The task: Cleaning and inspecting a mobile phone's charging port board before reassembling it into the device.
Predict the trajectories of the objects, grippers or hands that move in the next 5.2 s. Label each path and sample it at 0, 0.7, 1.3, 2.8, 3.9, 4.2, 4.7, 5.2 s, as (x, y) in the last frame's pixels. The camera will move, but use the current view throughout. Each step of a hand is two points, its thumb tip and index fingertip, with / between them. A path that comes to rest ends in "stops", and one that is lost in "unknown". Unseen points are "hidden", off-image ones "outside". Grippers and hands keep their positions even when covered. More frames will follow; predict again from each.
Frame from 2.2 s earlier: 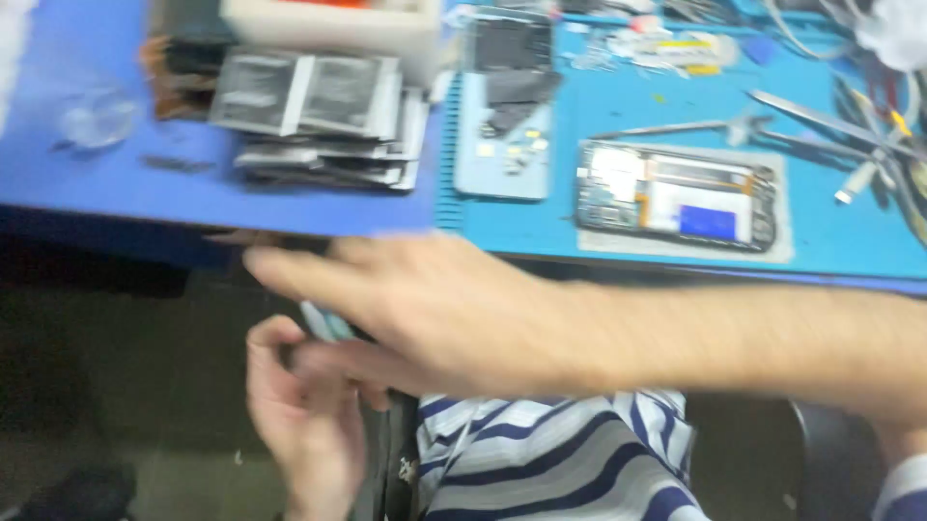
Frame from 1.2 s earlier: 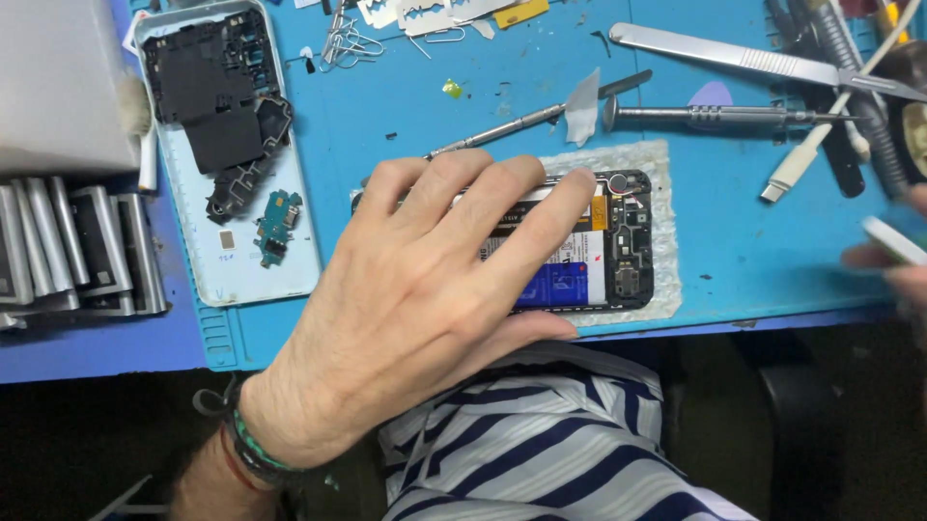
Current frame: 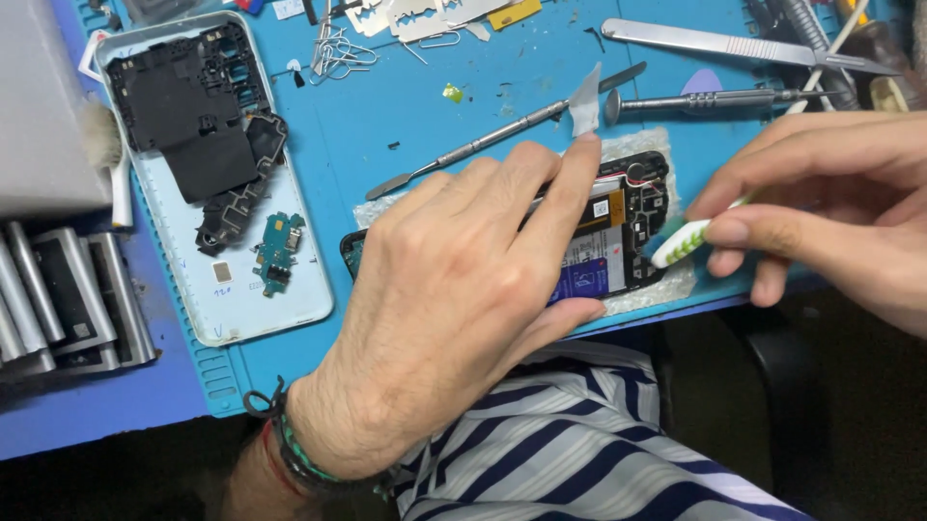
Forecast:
green and white toothbrush: (684, 242) (723, 152) (692, 176) (759, 183) (719, 200) (735, 153) (686, 190) (719, 102)
opened phone with exposed battery: (514, 243) (509, 243) (510, 244) (522, 243) (510, 269) (513, 275) (510, 271) (508, 268)
left hand: (596, 316)/(585, 146) (596, 321)/(575, 157) (595, 318)/(586, 131) (606, 316)/(635, 151) (569, 226)/(614, 182) (586, 210)/(616, 181) (547, 252)/(606, 178) (595, 320)/(603, 170)
right hand: (703, 227)/(693, 218) (742, 161)/(742, 144) (738, 149)/(739, 137) (787, 183)/(793, 175) (745, 179)/(742, 169) (760, 134)/(756, 123) (722, 147)/(722, 142) (759, 81)/(763, 62)

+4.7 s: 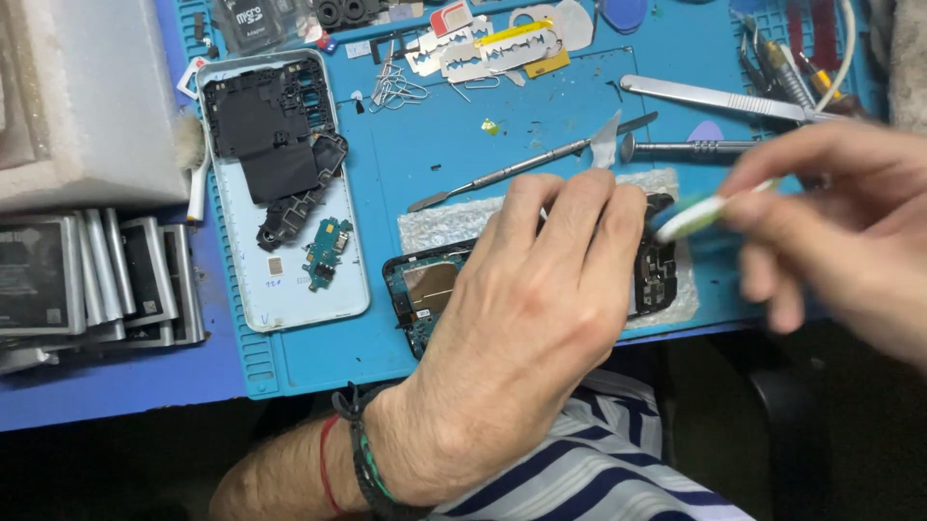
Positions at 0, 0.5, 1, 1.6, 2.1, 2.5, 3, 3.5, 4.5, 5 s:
green and white toothbrush: (691, 219) (721, 144) (736, 135) (723, 109) (663, 241) (672, 230) (666, 211) (663, 208) (673, 209) (675, 232)
left hand: (566, 260)/(620, 197) (605, 328)/(618, 191) (605, 339)/(640, 196) (611, 333)/(642, 189) (612, 330)/(638, 188) (613, 334)/(645, 188) (608, 333)/(634, 192) (606, 336)/(626, 195) (608, 334)/(623, 197) (608, 331)/(618, 191)
right hand: (724, 183)/(724, 178) (755, 128)/(759, 112) (739, 143)/(728, 139) (721, 136)/(711, 138) (700, 157)/(688, 166) (693, 168)/(689, 185) (707, 152)/(704, 151) (670, 190)/(677, 201) (683, 200)/(679, 205) (680, 209)/(679, 221)

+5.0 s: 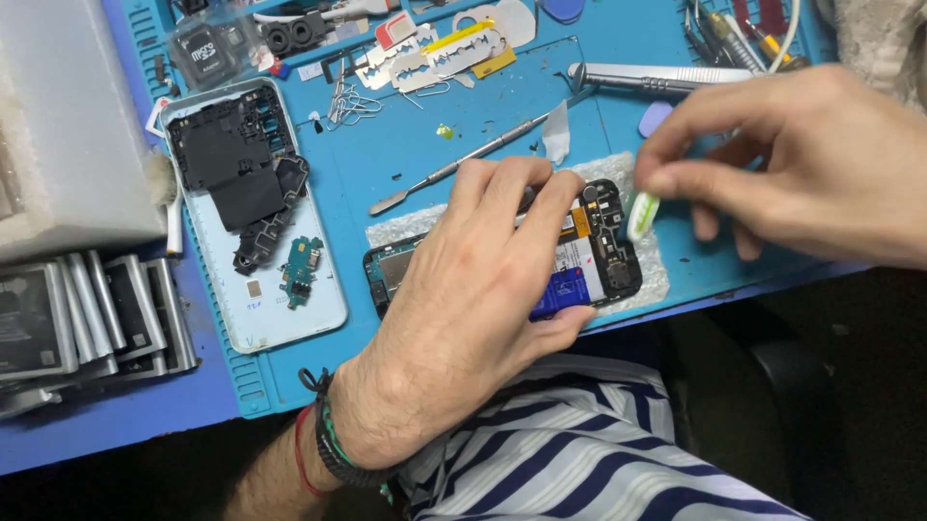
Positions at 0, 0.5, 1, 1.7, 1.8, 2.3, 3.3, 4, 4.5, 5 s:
green and white toothbrush: (642, 216) (718, 167) (686, 160) (642, 286) (643, 257) (671, 207) (648, 227) (663, 207) (631, 246) (670, 137)
right hand: (644, 193)/(645, 204) (745, 128)/(744, 93) (690, 161)/(694, 150) (662, 259)/(654, 254) (666, 212)/(662, 207) (672, 218)/(669, 217) (674, 205)/(674, 205) (667, 209)/(662, 201) (659, 184)/(661, 184) (674, 139)/(680, 135)

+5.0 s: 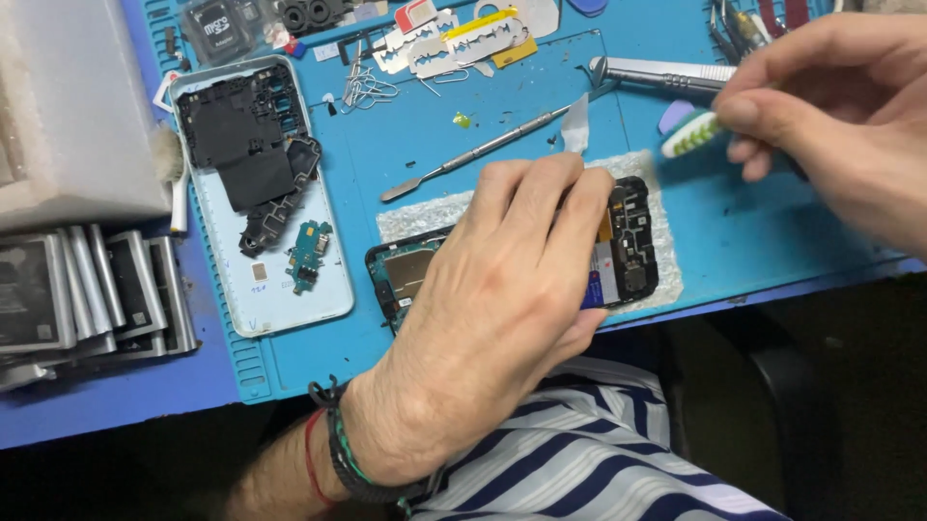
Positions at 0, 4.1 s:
opened phone with exposed battery: (513, 260) (473, 280)
left hand: (591, 327)/(601, 180) (486, 338)/(388, 247)

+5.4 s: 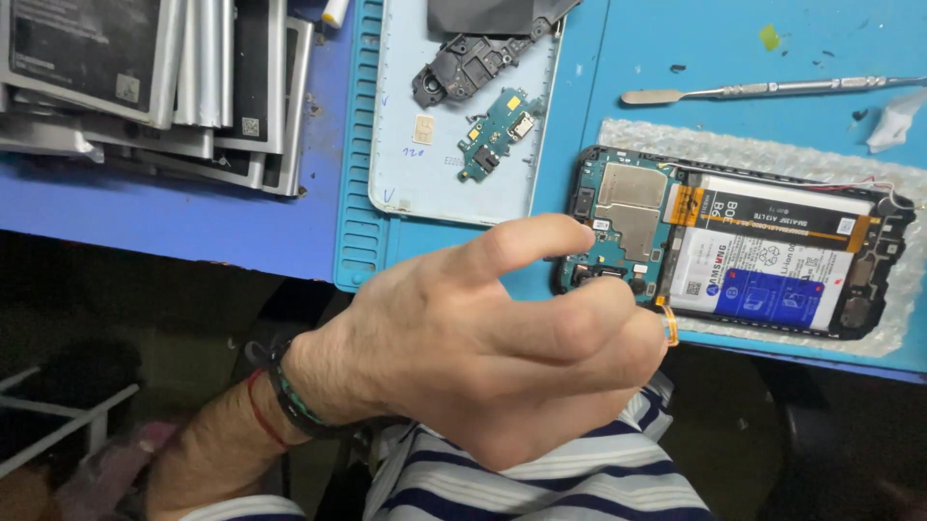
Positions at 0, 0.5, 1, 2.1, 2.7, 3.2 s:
metal precision screwdriver: hidden hidden (746, 305) (908, 307) (783, 284) (785, 323)
left hand: (631, 358)/(631, 342) (629, 281)/(652, 177) (660, 320)/(659, 130) (672, 321)/(645, 69) (662, 329)/(646, 102) (671, 314)/(633, 92)

